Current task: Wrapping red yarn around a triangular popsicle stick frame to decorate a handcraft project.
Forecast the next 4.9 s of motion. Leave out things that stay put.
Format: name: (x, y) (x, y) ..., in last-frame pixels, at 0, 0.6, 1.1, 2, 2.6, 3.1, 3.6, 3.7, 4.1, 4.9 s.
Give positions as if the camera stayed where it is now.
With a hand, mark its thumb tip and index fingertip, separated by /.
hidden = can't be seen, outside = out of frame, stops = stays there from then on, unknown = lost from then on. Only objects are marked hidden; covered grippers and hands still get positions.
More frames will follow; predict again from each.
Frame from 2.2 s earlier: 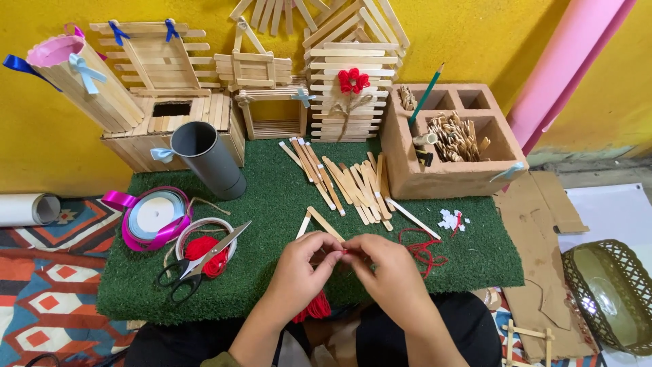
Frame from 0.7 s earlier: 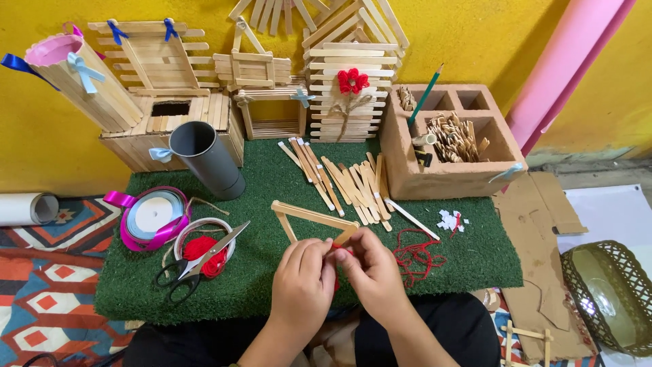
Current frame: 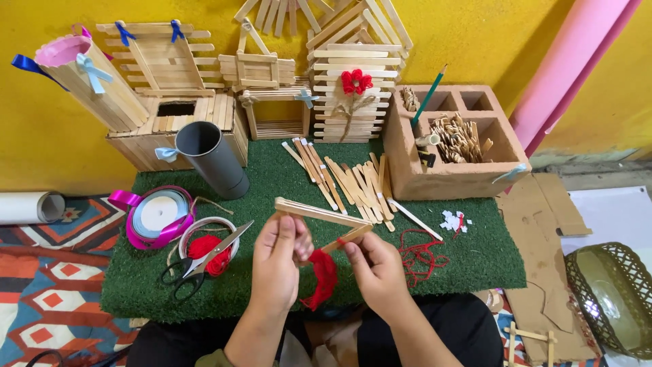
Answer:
triangular popsicle stick frame with red yarn fringe: (316, 232) (303, 228) (325, 233) (316, 229) (284, 225) (295, 227) (302, 233) stops
red yarn strand: (340, 245) (323, 247) (330, 254) (330, 252) (315, 277) (322, 270) (320, 266) (323, 271) (329, 273) (329, 273)
red yarn strand: (420, 257) (420, 257) (420, 257) (420, 257) hidden hidden (374, 269) (374, 269) (392, 232) (371, 261)
left hand: (289, 220)/(303, 235) (274, 207)/(287, 225) (304, 220)/(314, 239) (292, 213)/(307, 231) (257, 208)/(258, 228) (268, 223)/(273, 213) (283, 232)/(289, 217) (290, 236)/(292, 216) (296, 234)/(294, 211) (339, 264)/(334, 236)
right hand: (347, 245)/(341, 252) (344, 264)/(335, 265) (333, 255)/(333, 247) (333, 256)/(331, 254) (373, 273)/(369, 259) (381, 281)/(380, 269) (386, 265)/(381, 261) (386, 261)/(381, 268) (395, 230)/(391, 235) (365, 255)/(367, 259)

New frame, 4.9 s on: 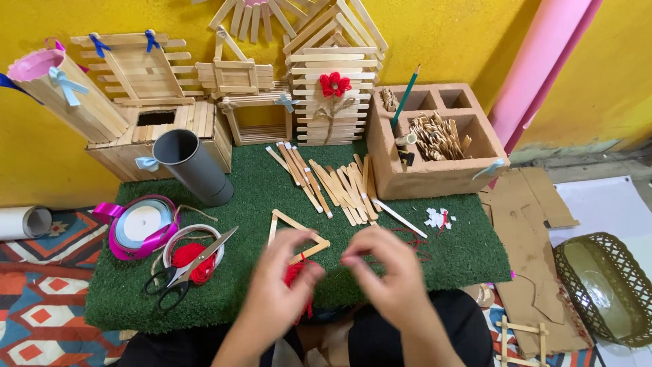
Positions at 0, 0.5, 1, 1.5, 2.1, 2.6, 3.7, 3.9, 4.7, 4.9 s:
red yarn strand: (344, 262) (338, 252) (330, 241) (290, 232) (334, 237) (322, 227) (309, 225) (307, 226) (329, 241) (338, 237)
left hand: (321, 267)/(316, 239) (345, 257)/(343, 267) (321, 232)/(331, 239) (245, 206)/(258, 207) (305, 239)/(311, 231) (318, 231)/(315, 226) (284, 197)/(284, 184) (280, 199)/(279, 187) (323, 232)/(327, 225) (318, 235)/(319, 220)
right hand: (345, 256)/(347, 260) (350, 246)/(348, 247) (344, 245)/(336, 229) (378, 234)/(375, 236) (361, 233)/(355, 237) (323, 254)/(315, 237) (335, 256)/(327, 274) (336, 254)/(329, 269) (342, 248)/(335, 259) (349, 241)/(344, 253)

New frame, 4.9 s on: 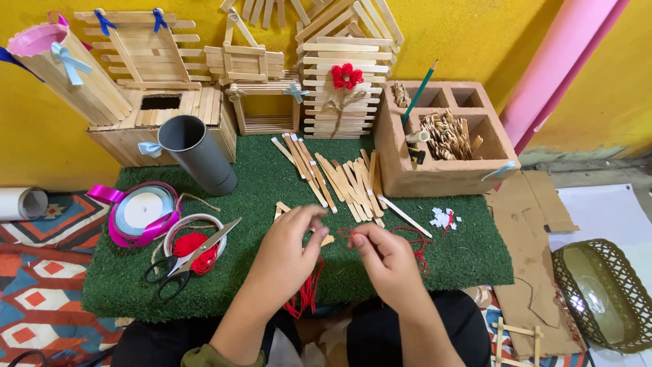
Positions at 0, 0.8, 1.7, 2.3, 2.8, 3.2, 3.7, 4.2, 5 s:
triangular popsicle stick frame with red yarn fringe: (293, 234) (315, 229) (319, 230) (324, 233) (328, 233) (329, 234) (328, 234) (331, 231) (342, 233)
red yarn strand: (346, 233) (335, 240) (330, 253) (355, 236) (353, 241) (353, 240) (362, 237) (349, 244) (344, 244)
left hand: (325, 230)/(326, 215) (329, 243)/(330, 230) (323, 236)/(327, 245) (332, 238)/(334, 244) (343, 241)/(357, 233) (353, 249)/(362, 240) (347, 247)/(348, 250) (344, 241)/(346, 244) (342, 235)/(345, 237)
right hand: (356, 238)/(350, 249) (340, 236)/(335, 240) (341, 243)/(351, 256) (369, 240)/(367, 233) (361, 246)/(361, 238) (359, 245)/(365, 235) (391, 231)/(377, 221) (355, 248)/(355, 246) (343, 252)/(348, 235)

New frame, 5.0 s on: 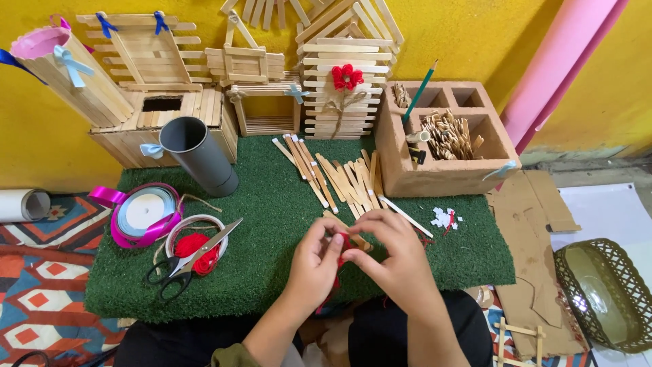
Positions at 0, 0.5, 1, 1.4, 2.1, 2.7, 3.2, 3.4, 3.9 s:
triangular popsicle stick frame with red yarn fringe: (342, 232) (335, 229) (314, 212) (297, 218) (352, 228) (315, 239) (318, 248) (330, 237) (365, 215)
red yarn strand: hidden hidden hidden hidden (356, 251) (333, 263) (340, 266) (342, 260) (356, 240)
red yarn strand: (344, 244) (366, 236) (341, 253) (349, 261) (378, 266) (353, 255) (359, 259) (359, 253) (358, 238)
left hand: (343, 235)/(345, 236) (351, 251)/(357, 238) (325, 231)/(322, 209) (332, 249)/(336, 243) (339, 270)/(311, 204) (357, 259)/(352, 263) (360, 268)/(353, 271) (347, 265)/(338, 257) (346, 265)/(345, 240)
right hand: (344, 251)/(349, 234) (380, 233)/(378, 240) (364, 286)/(377, 300) (370, 272)/(361, 251) (407, 260)/(397, 255) (379, 257)/(366, 232) (369, 253)/(364, 247) (372, 249)/(372, 225) (403, 232)/(403, 220)

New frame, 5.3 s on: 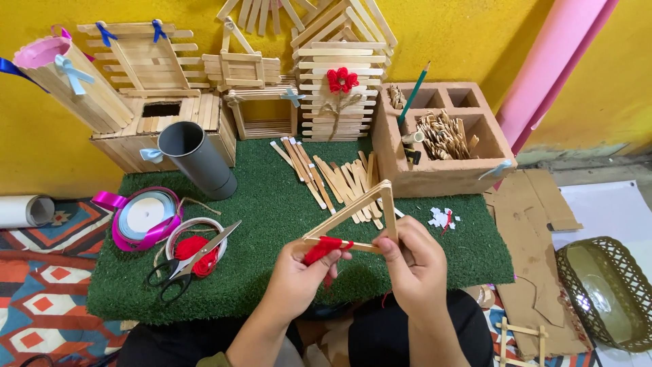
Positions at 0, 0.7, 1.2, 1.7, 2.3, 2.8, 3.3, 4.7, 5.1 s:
triangular popsicle stick frame with red yarn fringe: (360, 224) (351, 228) (357, 231) (364, 222) (367, 220) (369, 218) (390, 204) (352, 233) (338, 240)
left hand: (341, 250)/(350, 255) (353, 255)/(351, 246) (344, 255)/(340, 243) (343, 253)/(357, 262) (344, 258)/(356, 274) (329, 261)/(329, 223) (328, 331)/(342, 330) (338, 272)/(351, 290) (310, 270)/(316, 248)
right hand: (381, 238)/(373, 248) (378, 240)/(375, 259) (383, 240)/(374, 256) (389, 234)/(380, 247) (397, 229)/(384, 243) (398, 230)/(385, 244) (414, 220)/(400, 232) (386, 234)/(375, 249) (369, 243)/(361, 254)

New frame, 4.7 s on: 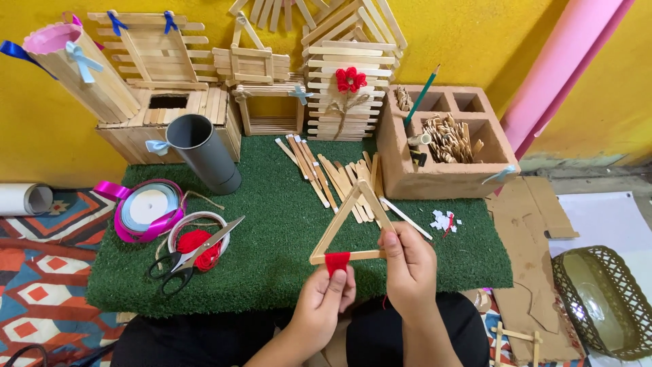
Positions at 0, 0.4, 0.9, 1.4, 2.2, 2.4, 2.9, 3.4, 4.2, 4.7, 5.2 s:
triangular popsicle stick frame with red yarn fringe: (357, 231) (343, 238) (312, 221) (300, 210) (283, 212) (287, 225) (315, 229) (336, 211) (317, 231) (322, 227) (309, 243)
left hand: (341, 270)/(353, 288) (314, 267)/(320, 245) (292, 246)/(293, 258) (279, 236)/(278, 239) (265, 237)/(268, 237) (269, 248)/(272, 244) (285, 252)/(285, 241) (271, 268)/(291, 229) (288, 279)/(300, 269) (269, 279)/(265, 243) (277, 273)/(271, 289)
right hand: (391, 233)/(379, 248) (374, 242)/(365, 253) (323, 276)/(312, 237) (306, 290)/(311, 317) (321, 350)/(330, 349) (346, 308)/(345, 311) (353, 240)/(350, 235) (368, 230)/(362, 230) (355, 248)/(353, 248) (361, 248)/(359, 246) (350, 248)/(344, 240)

